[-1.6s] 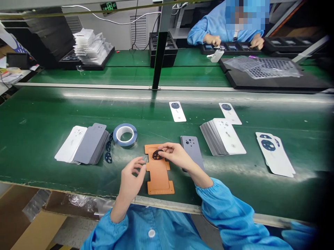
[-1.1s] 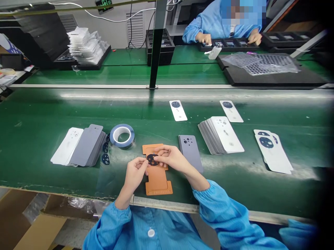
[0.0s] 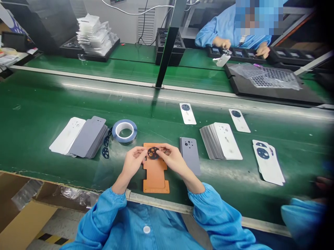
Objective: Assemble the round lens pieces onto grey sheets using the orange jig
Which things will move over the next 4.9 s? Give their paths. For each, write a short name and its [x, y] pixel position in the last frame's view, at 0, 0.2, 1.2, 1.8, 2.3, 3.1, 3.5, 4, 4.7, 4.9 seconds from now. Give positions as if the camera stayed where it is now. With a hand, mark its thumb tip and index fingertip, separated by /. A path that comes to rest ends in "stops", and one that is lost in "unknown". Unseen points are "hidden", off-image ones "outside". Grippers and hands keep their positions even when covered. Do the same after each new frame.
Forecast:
grey sheet with white face: [190, 156] [190, 156] [190, 156] [190, 156] [190, 156] [190, 156] [190, 156] [189, 156] [178, 164] [157, 167]
left hand: [148, 152]/[146, 151] [146, 151]/[143, 149] [147, 154]/[143, 148] [147, 154]/[143, 149] [147, 154]/[143, 149] [148, 155]/[144, 149] [147, 154]/[144, 149] [146, 154]/[143, 149] [145, 170]/[147, 157] [145, 170]/[146, 156]
right hand: [156, 152]/[154, 149] [158, 150]/[157, 145] [159, 154]/[155, 147] [159, 154]/[155, 148] [160, 154]/[155, 147] [163, 152]/[164, 145] [161, 152]/[161, 145] [181, 147]/[181, 136] [182, 145]/[181, 141] [160, 152]/[158, 149]

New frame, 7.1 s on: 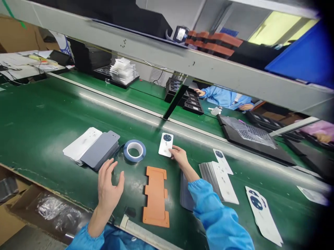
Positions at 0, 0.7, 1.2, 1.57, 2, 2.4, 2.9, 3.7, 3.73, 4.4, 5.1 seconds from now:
round black lens piece: [167, 138] [175, 135] stops
round black lens piece: hidden [121, 171] [124, 171] [133, 178] [156, 180] [155, 178] [156, 178] [155, 178] [155, 178] [155, 178] hidden
grey sheet with white face: [166, 144] [171, 140] stops
grey sheet with white face: [186, 193] [186, 193] [186, 193] [186, 193] [186, 193] [186, 193] [186, 193] [186, 193] [186, 193] [191, 190] [161, 195]
blue tape strip with lens pieces: hidden [122, 161] [121, 175] [122, 164] [121, 162] stops
left hand: [122, 172]/[118, 163] [119, 170]/[121, 168] [122, 167]/[124, 167] [122, 169]/[121, 168] [147, 181]/[145, 179] [150, 177]/[147, 177] [149, 178]/[147, 177] [149, 178]/[146, 178] [150, 178]/[146, 178] [148, 179]/[146, 179] [151, 194]/[149, 174]
right hand: [168, 149]/[170, 148] [146, 156]/[146, 157] [128, 168]/[125, 164] [138, 176]/[136, 180] [161, 182]/[165, 180] [162, 180]/[165, 179] [162, 179]/[166, 180] [167, 178]/[169, 179] [169, 178]/[169, 179] [191, 180]/[190, 170] [165, 177]/[161, 174]

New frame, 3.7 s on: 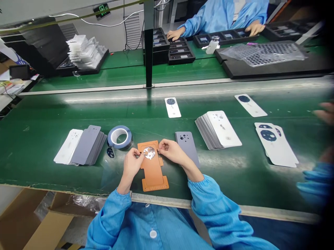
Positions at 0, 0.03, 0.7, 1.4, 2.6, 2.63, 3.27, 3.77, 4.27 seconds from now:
round black lens piece: [149, 153] [149, 153] [149, 153] hidden [132, 157] [132, 158] [152, 99] [166, 102] [166, 102]
grey sheet with white face: [187, 147] [187, 147] [186, 150] [146, 167] [134, 172] [135, 172] [154, 108] [153, 106] [167, 108]
left hand: [142, 155]/[139, 156] [142, 155]/[139, 156] [141, 156]/[139, 157] [143, 168]/[137, 152] [134, 162]/[129, 153] [134, 161]/[128, 153] [115, 160]/[104, 155] [113, 162]/[115, 159] unknown
right hand: [158, 149]/[160, 149] [160, 148]/[161, 149] [186, 141]/[184, 132] [150, 150]/[147, 148] [150, 172]/[146, 163] [150, 171]/[146, 162] [160, 113]/[161, 111] [151, 118]/[153, 121] [121, 152]/[122, 157]

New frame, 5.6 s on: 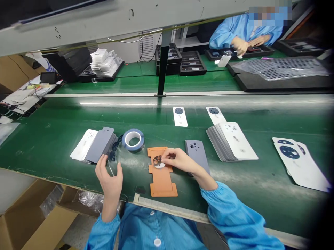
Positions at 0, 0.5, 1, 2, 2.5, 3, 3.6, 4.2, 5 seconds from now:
grey sheet with white face: [197, 156] [197, 156] [197, 156] [197, 156] [197, 156] [195, 159] [170, 162] [143, 170] [153, 169]
left hand: [121, 164]/[111, 156] [151, 159]/[149, 159] [152, 158]/[149, 159] [152, 159]/[149, 160] [152, 158]/[148, 160] [149, 160]/[148, 160] [149, 171]/[149, 158] [156, 174]/[148, 155] [156, 173]/[158, 159]
right hand: [160, 160]/[162, 162] [161, 158]/[165, 156] [163, 156]/[165, 155] [165, 155]/[170, 155] [166, 155]/[168, 155] [196, 153]/[194, 140] [186, 143]/[187, 140] [160, 158]/[156, 153] [166, 174]/[162, 166]

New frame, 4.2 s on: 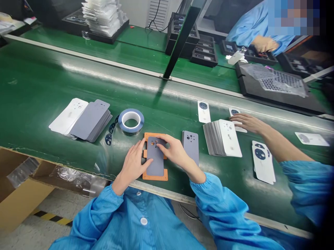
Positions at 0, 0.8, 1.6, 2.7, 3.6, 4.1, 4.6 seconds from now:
round black lens piece: hidden hidden [144, 134] [206, 101] stops
round black lens piece: hidden hidden hidden [123, 146] [154, 150] [156, 143] [156, 144]
grey sheet with white face: [155, 157] [156, 156] [147, 148] [206, 108] stops
blue tape strip with lens pieces: [111, 133] [111, 133] [111, 133] [121, 144] [115, 131] [114, 135] [114, 135]
left hand: [151, 159]/[146, 139] [151, 157]/[155, 144] [137, 144]/[131, 134] [118, 139]/[123, 141] [117, 142]/[114, 138] [148, 143]/[143, 146] [149, 143]/[145, 146]
right hand: [159, 143]/[155, 138] [161, 159]/[157, 151] [157, 152]/[155, 139] [134, 142]/[133, 142] [156, 150]/[158, 147] [162, 143]/[162, 140] [161, 143]/[161, 140]

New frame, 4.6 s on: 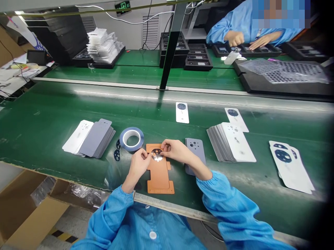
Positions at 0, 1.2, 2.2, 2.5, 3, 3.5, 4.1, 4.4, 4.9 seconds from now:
grey sheet with white face: [196, 151] [196, 151] [196, 151] [196, 151] [196, 158] [196, 158] [168, 163] [156, 169] [158, 169]
left hand: [150, 154]/[146, 159] [151, 156]/[147, 159] [150, 156]/[147, 159] [151, 155]/[147, 158] [148, 156]/[146, 159] [149, 172]/[149, 165] [147, 175]/[149, 162] [151, 177]/[150, 162] [152, 178]/[158, 163]
right hand: [162, 154]/[162, 151] [162, 152]/[166, 151] [166, 155]/[167, 154] [169, 156]/[167, 154] [190, 149]/[192, 137] [192, 147]/[195, 138] [172, 149]/[171, 142] [157, 155]/[154, 149] [161, 164]/[155, 157]

